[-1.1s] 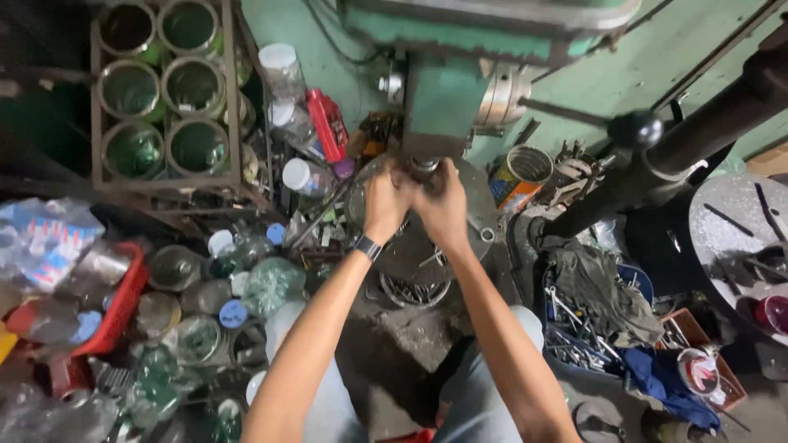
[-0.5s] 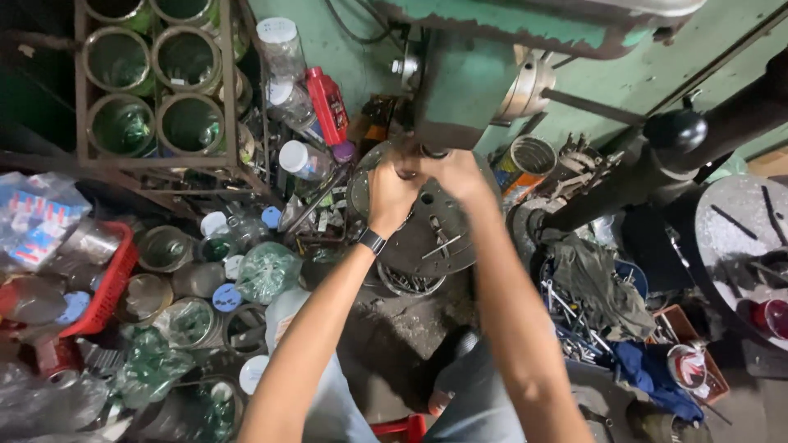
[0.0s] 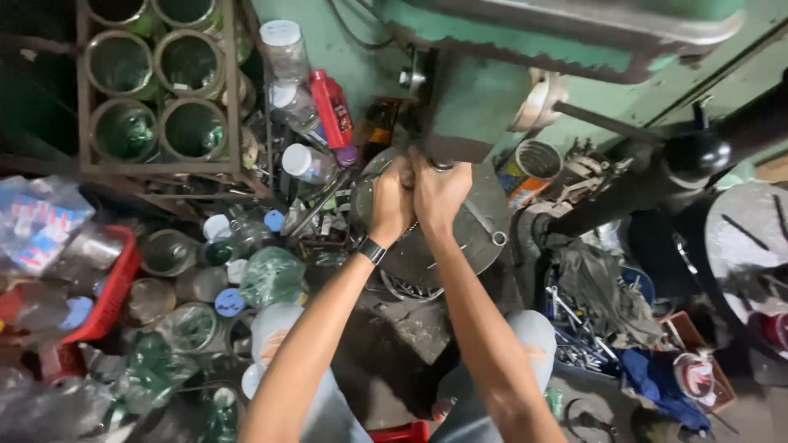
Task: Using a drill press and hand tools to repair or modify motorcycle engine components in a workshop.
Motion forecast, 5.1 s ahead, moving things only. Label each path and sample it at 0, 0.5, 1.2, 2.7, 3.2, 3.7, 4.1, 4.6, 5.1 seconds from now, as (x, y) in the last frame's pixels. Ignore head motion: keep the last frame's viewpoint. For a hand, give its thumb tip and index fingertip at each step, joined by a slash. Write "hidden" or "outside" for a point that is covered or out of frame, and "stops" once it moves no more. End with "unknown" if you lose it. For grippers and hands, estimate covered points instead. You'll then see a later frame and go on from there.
small dark drill bit: hidden hidden hidden (493, 382) (623, 439) outside outside outside hidden
metal drill chuck: (441, 166) (442, 182) (439, 188) (439, 188) hidden hidden hidden hidden hidden
left hand: (415, 182)/(409, 179) (428, 197)/(418, 176) (362, 277)/(356, 266) (517, 411)/(505, 392) (509, 339)/(512, 327) (546, 403)/(554, 370) outside outside unknown
right hand: (414, 162)/(431, 153) (438, 201)/(444, 189) (422, 313)/(420, 303) (500, 388)/(477, 380) (507, 343)/(497, 336) (730, 434)/(706, 417) outside outside unknown

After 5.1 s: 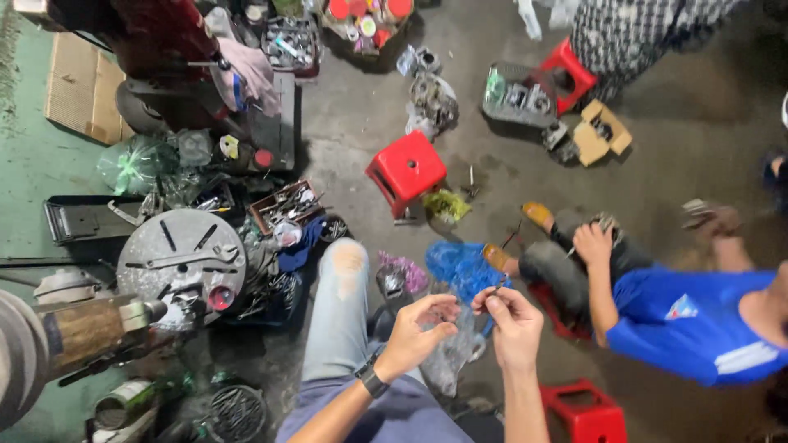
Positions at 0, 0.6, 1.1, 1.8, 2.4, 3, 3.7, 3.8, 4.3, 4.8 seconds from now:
small dark drill bit: (491, 295) (518, 109) outside outside outside outside outside outside outside outside
left hand: (455, 328)/(455, 301) (461, 114)/(464, 106) outside outside outside outside outside outside outside outside
right hand: (489, 303)/(488, 296) (507, 117)/(506, 110) outside outside outside outside outside outside outside outside

